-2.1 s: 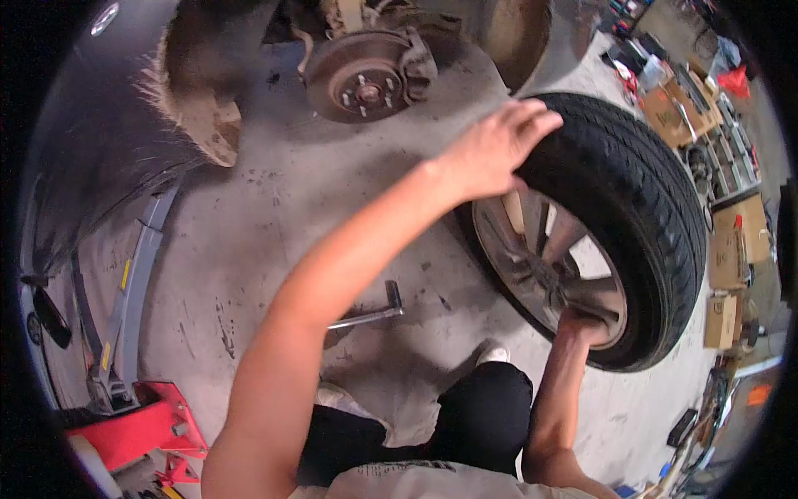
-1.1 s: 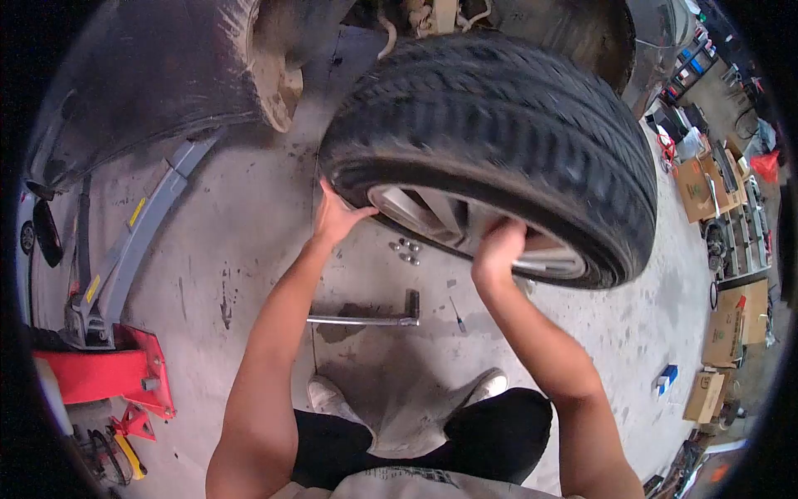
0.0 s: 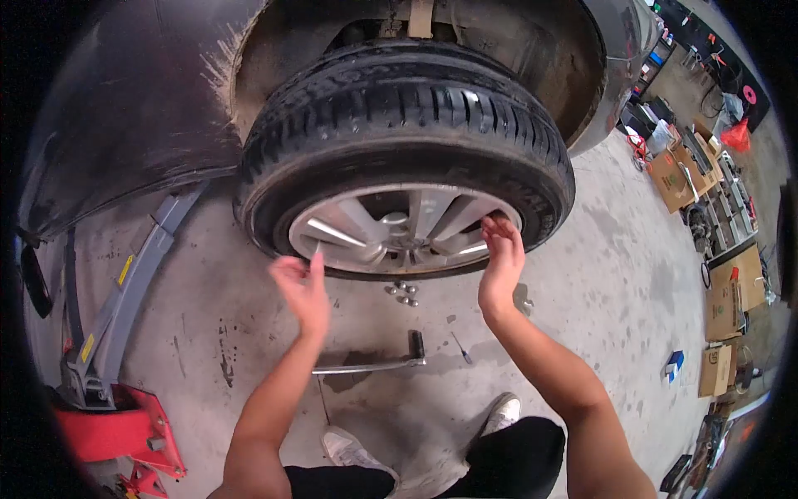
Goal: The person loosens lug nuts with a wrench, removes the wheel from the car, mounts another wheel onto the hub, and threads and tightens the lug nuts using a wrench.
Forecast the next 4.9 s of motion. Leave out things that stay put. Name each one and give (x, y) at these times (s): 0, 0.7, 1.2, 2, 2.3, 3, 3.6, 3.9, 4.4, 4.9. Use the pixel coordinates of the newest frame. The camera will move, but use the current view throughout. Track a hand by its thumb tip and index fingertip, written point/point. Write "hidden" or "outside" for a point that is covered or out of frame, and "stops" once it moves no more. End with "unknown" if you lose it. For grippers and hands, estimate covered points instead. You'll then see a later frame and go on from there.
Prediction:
car wheel with black tire and silver rim: (405, 175) (408, 164) (424, 156) (432, 96) (441, 73) (414, 106) (423, 114) (417, 124) (413, 124) (413, 118)
left hand: (318, 257)/(291, 252) (320, 209)/(333, 183) (336, 207)/(347, 186) outside/(402, 40) (442, 1)/(432, 39) (348, 136)/(355, 119) (383, 156)/(369, 179) (449, 167)/(406, 177) (453, 159)/(421, 157) (436, 149)/(413, 155)
right hand: (501, 233)/(494, 223) (509, 174)/(493, 151) (505, 168)/(488, 155) (507, 135)/(489, 117) (536, 170)/(516, 155) (538, 166)/(514, 154) (498, 97)/(483, 79) (492, 97)/(477, 83) (475, 89)/(455, 79) (485, 96)/(467, 87)

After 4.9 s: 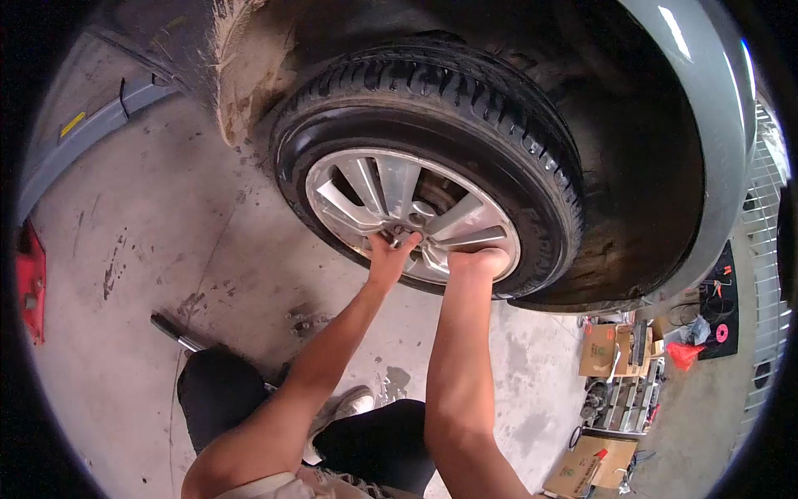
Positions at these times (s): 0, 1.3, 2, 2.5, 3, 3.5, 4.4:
car wheel with black tire and silver rim: (421, 187) (426, 199) (428, 202) (428, 200) (428, 201) (430, 197) (435, 194)
chrome lug nut: hidden (318, 316) (421, 256) (416, 244) (415, 249) (416, 245) (417, 251)
left hand: (418, 234)/(392, 218) (416, 228)/(410, 225) (412, 225)/(404, 237) (415, 226)/(403, 242) (416, 229)/(409, 240) (418, 231)/(408, 245) (417, 240)/(401, 242)
right hand: (506, 227)/(498, 202) (309, 321)/(318, 318) (422, 260)/(421, 261) (419, 248)/(407, 253) (416, 252)/(414, 253) (419, 251)/(402, 248) (419, 252)/(411, 252)

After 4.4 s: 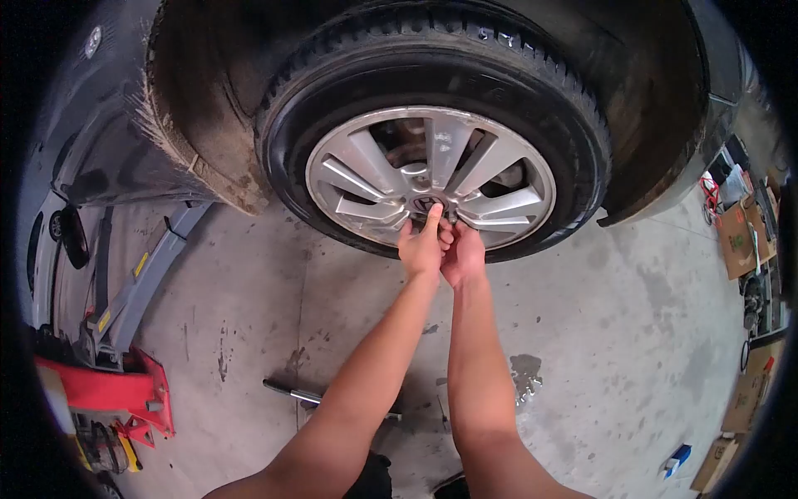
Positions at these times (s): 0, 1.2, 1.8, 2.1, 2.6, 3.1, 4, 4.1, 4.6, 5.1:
left hand: (439, 205)/(432, 217) (436, 204)/(416, 216) (434, 203)/(417, 215) (436, 204)/(418, 216) (438, 204)/(416, 218) (438, 206)/(414, 217) (437, 206)/(419, 218) (438, 204)/(421, 219) (440, 204)/(430, 217) (434, 204)/(434, 215)

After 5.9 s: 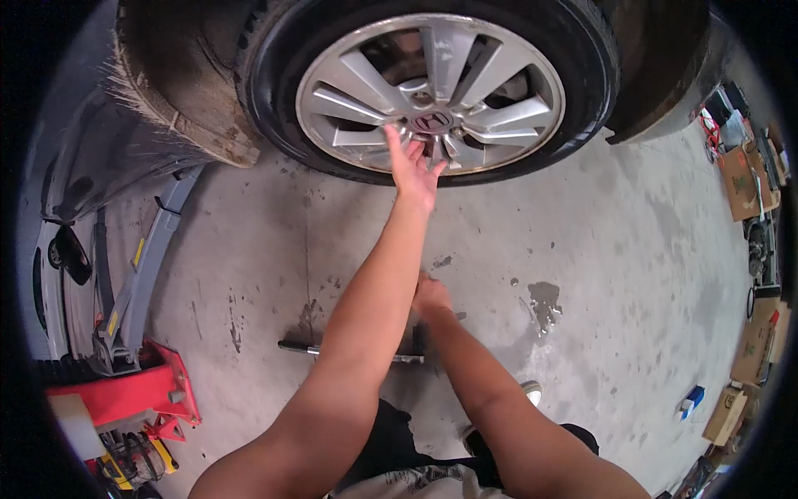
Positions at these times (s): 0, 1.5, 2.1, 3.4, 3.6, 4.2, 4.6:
chrome lug nut: (421, 276) (419, 141) stops
chrome lug nut: hidden hidden (390, 203) (380, 182) (373, 157) (387, 144) (386, 142)
left hand: (385, 128)/(416, 142) (400, 152)/(411, 155) (387, 196)/(396, 202) (379, 181)/(375, 184) (369, 161)/(363, 159) (383, 148)/(379, 143) (383, 147)/(380, 142)
right hand: (413, 291)/(423, 280) (429, 134)/(415, 144) (430, 133)/(418, 147) (429, 138)/(414, 150) stops

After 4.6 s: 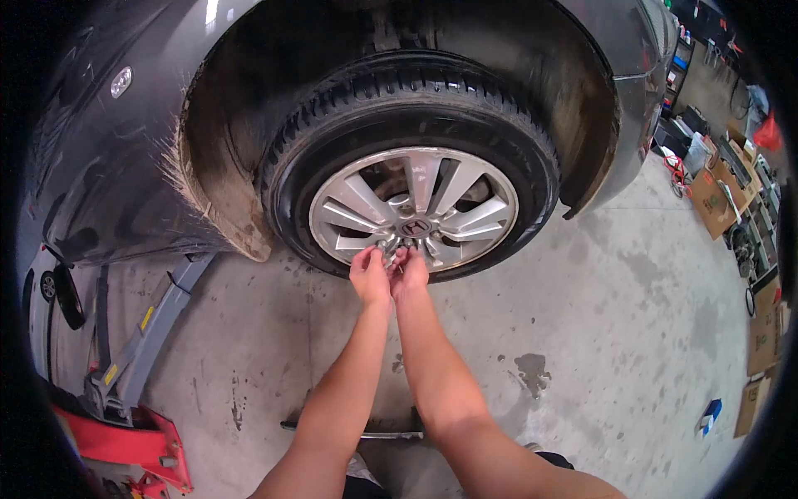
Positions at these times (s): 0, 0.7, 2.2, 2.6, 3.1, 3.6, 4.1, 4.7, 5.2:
left hand: (377, 249)/(374, 245) (375, 248)/(373, 246) (381, 233)/(381, 234) (343, 229)/(357, 226) (342, 234)/(366, 229) (339, 232)/(366, 227) (343, 232)/(368, 230) (348, 228)/(374, 231) (342, 230)/(369, 228)
right hand: (414, 245)/(404, 248) (412, 240)/(400, 244) (392, 233)/(389, 234) (394, 234)/(381, 235) (395, 234)/(381, 235) (398, 230)/(378, 238) (396, 235)/(378, 241) (398, 233)/(382, 240) (396, 235)/(396, 235)

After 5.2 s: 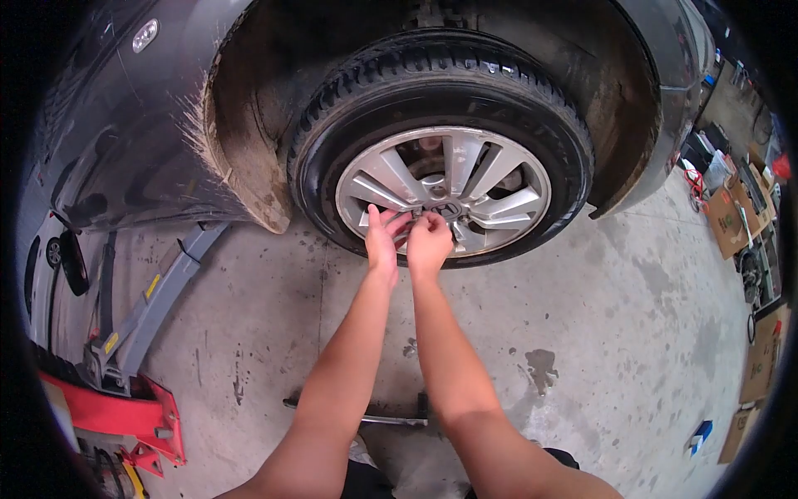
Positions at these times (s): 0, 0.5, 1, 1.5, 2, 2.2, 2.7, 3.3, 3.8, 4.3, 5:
right hand: (426, 216)/(425, 217) (421, 227)/(429, 217) (425, 228)/(432, 215) (424, 229)/(427, 216) (428, 228)/(427, 213) (433, 227)/(433, 211) (432, 228)/(431, 224) (452, 229)/(436, 219) (457, 223)/(441, 214) (450, 217)/(436, 211) (443, 220)/(432, 212)

